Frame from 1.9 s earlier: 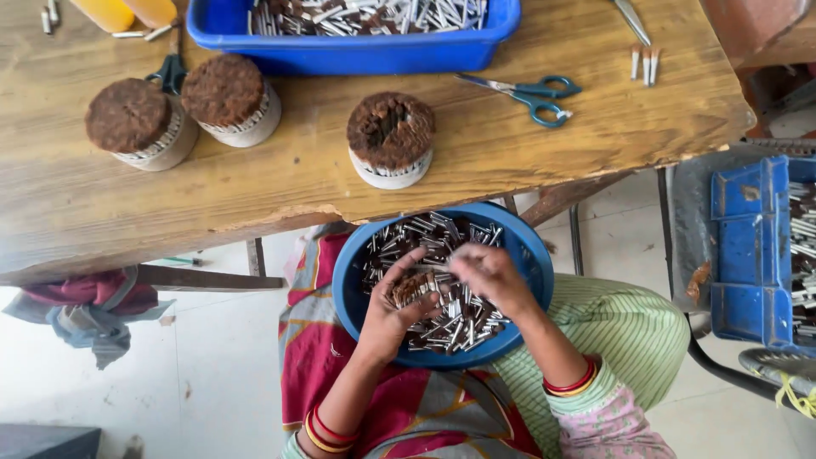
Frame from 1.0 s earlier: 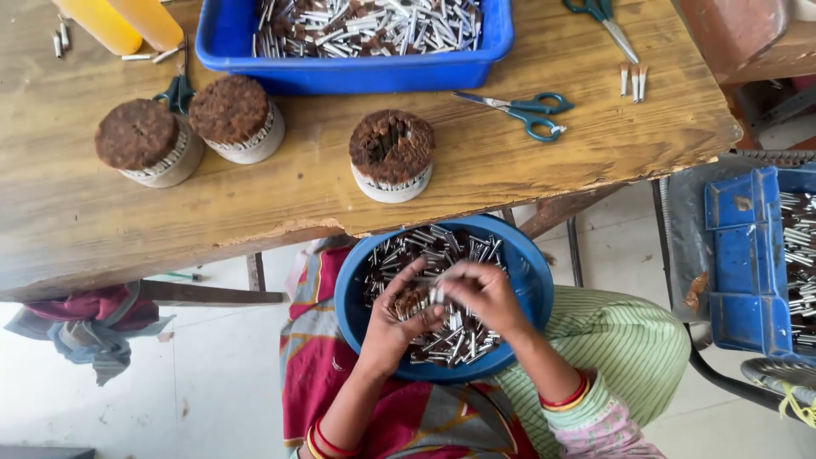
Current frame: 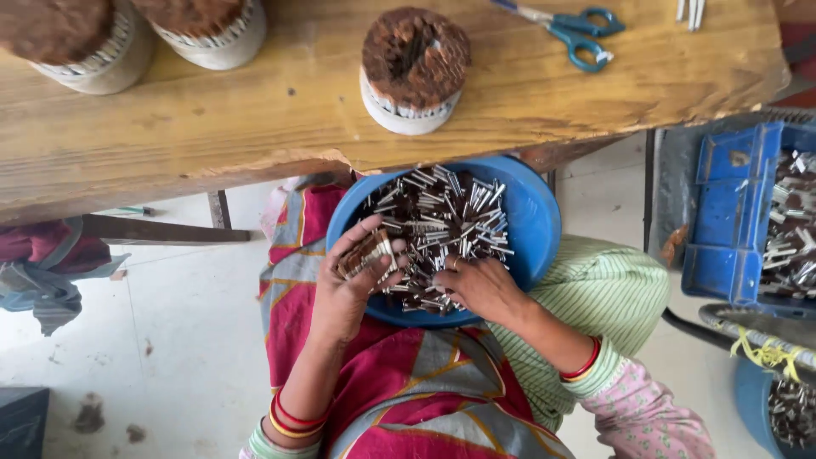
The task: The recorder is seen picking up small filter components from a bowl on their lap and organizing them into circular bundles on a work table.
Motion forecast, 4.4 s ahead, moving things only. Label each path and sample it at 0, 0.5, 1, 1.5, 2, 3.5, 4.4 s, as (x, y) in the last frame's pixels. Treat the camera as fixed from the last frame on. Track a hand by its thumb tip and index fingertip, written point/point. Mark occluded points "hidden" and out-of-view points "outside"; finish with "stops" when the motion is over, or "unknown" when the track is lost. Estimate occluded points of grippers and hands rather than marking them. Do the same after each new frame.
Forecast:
handful of white tubes with brown tips: (366, 258) (358, 257) (378, 266) (377, 270) (382, 261) (381, 246) (386, 255)
left hand: (384, 255)/(378, 219) (378, 256)/(368, 213) (402, 271)/(387, 214) (407, 272)/(395, 216) (412, 270)/(405, 218) (387, 261)/(387, 229) (412, 261)/(393, 207)
right hand: (452, 296)/(447, 285) (406, 184)/(404, 171) (417, 246)/(411, 246) (409, 258)/(403, 256) (426, 238)/(416, 237) (362, 282)/(324, 241) (446, 210)/(438, 222)

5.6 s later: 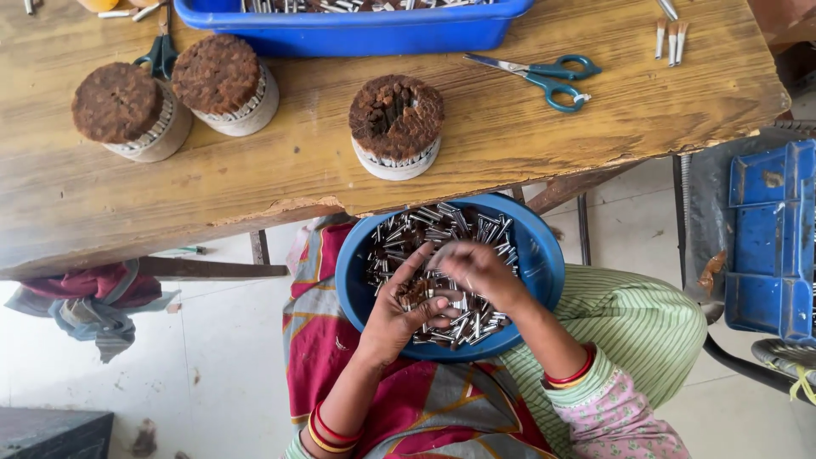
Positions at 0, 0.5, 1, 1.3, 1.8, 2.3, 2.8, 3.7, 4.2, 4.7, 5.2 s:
handful of white tubes with brown tips: (416, 295) (390, 290) (395, 271) (409, 285) (414, 285) (409, 290) (412, 288) (405, 285) (414, 289) (411, 290) (408, 293)
left hand: (442, 300)/(429, 245) (388, 257)/(393, 239) (410, 270)/(403, 235) (425, 285)/(412, 235) (435, 291)/(419, 235) (436, 294)/(422, 239) (417, 275)/(413, 254) (428, 287)/(421, 255) (433, 291)/(422, 241) (435, 294)/(423, 243) (427, 287)/(432, 284)
right hand: (444, 265)/(437, 270) (399, 301)/(390, 288) (423, 214)/(421, 206) (449, 259)/(446, 257) (446, 268)/(441, 270) (435, 277)/(433, 277) (460, 234)/(449, 243) (432, 276)/(438, 282) (454, 250)/(450, 250) (466, 241)/(460, 247) (441, 246)/(439, 247)

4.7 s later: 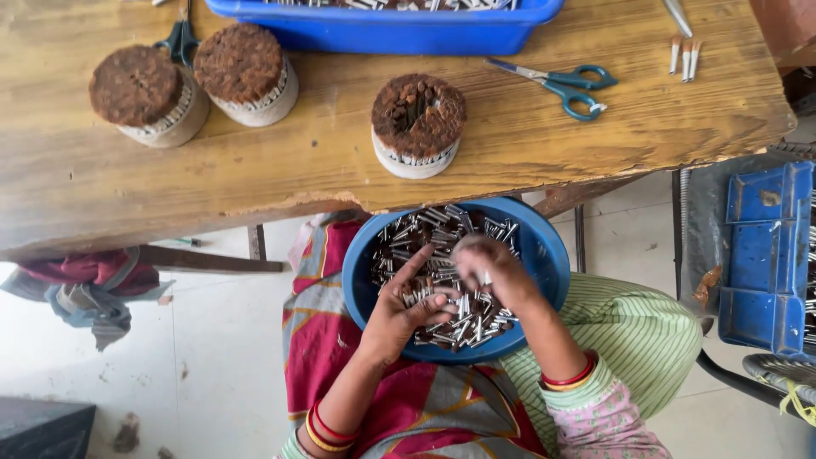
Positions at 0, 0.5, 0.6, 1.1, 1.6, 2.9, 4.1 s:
handful of white tubes with brown tips: (417, 293) (413, 296) (413, 295) (408, 286) (412, 283) (437, 294) (405, 285)
left hand: (441, 298)/(430, 247) (432, 291)/(437, 289) (434, 289)/(439, 285) (413, 279)/(414, 262) (425, 286)/(416, 241) (443, 296)/(421, 240) (412, 284)/(393, 227)
right hand: (474, 247)/(467, 252) (449, 251)/(446, 252) (428, 274)/(429, 270) outside (434, 272)/(424, 259) (459, 239)/(452, 243) (413, 266)/(419, 261)

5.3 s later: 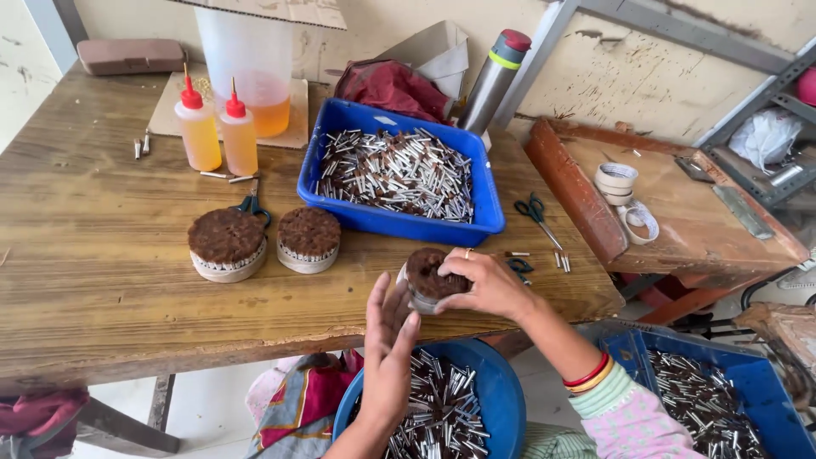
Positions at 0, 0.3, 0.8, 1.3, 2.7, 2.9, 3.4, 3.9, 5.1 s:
handful of white tubes with brown tips: hidden hidden hidden (456, 442) (439, 424) (433, 427) (442, 454) (423, 417) (420, 419)
tape ring partly filled with brown-tipped tubes: (433, 279) (436, 274) (445, 279) (458, 278) stops
left hand: (418, 318)/(390, 275) (421, 287)/(392, 250) (428, 300)/(393, 255) (459, 449)/(473, 408) (451, 435)/(405, 370) (456, 430)/(423, 379) (447, 440)/(429, 395) (450, 425)/(425, 377) (444, 422)/(424, 378)
right hand: (438, 312)/(443, 274) (426, 289)/(439, 275) (453, 280)/(463, 276) outside/(431, 416) (439, 423)/(428, 392) (443, 384)/(440, 384) outside/(419, 421) (448, 416)/(449, 417) (453, 407)/(446, 403)

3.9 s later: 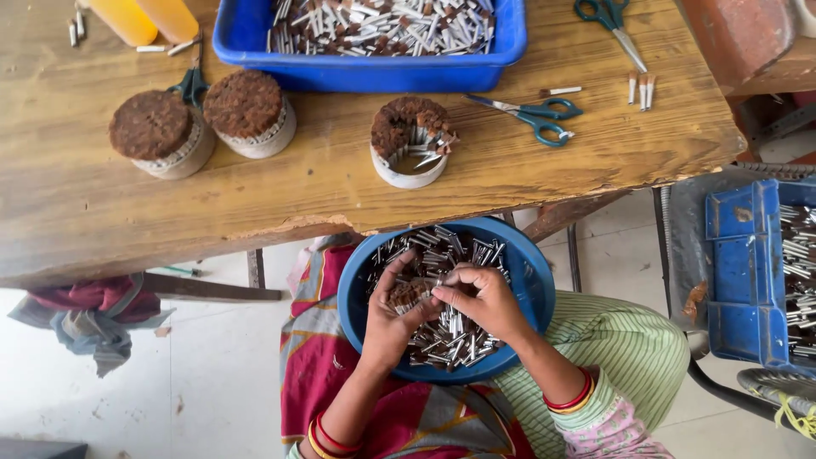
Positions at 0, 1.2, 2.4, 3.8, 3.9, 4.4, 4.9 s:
right hand: (437, 295)/(441, 296) (443, 286)/(437, 282) (441, 273)/(436, 275) (428, 290)/(422, 280) (460, 266)/(454, 268) (456, 272)/(450, 270) (445, 277)/(441, 280)

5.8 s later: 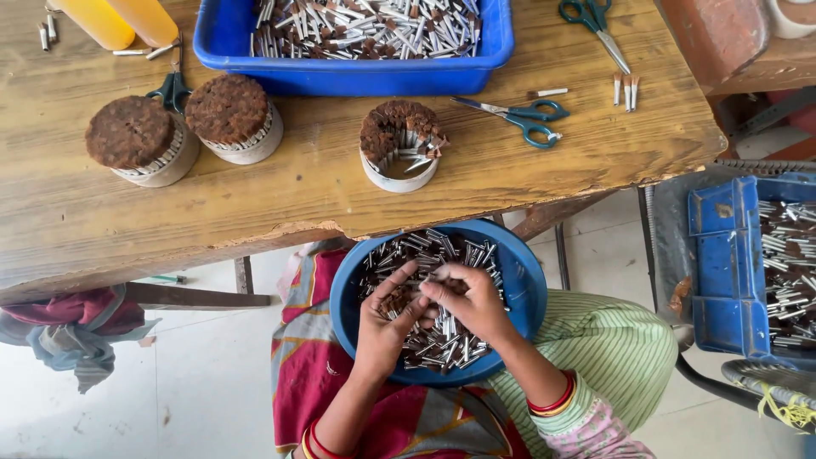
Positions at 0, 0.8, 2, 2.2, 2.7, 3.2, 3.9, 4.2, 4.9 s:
left hand: (423, 299)/(415, 263) (427, 311)/(410, 258) (434, 314)/(422, 264) (432, 310)/(422, 267) (427, 315)/(417, 270) (412, 301)/(408, 263) (432, 311)/(420, 255) (435, 311)/(421, 257) (413, 295)/(412, 269)
right hand: (426, 289)/(426, 290) (433, 287)/(427, 276) (446, 285)/(441, 287) (432, 304)/(429, 301) (446, 292)/(430, 296) (465, 195)/(452, 194) (450, 273)/(448, 282) (438, 289)/(432, 289) (342, 134)/(346, 118)

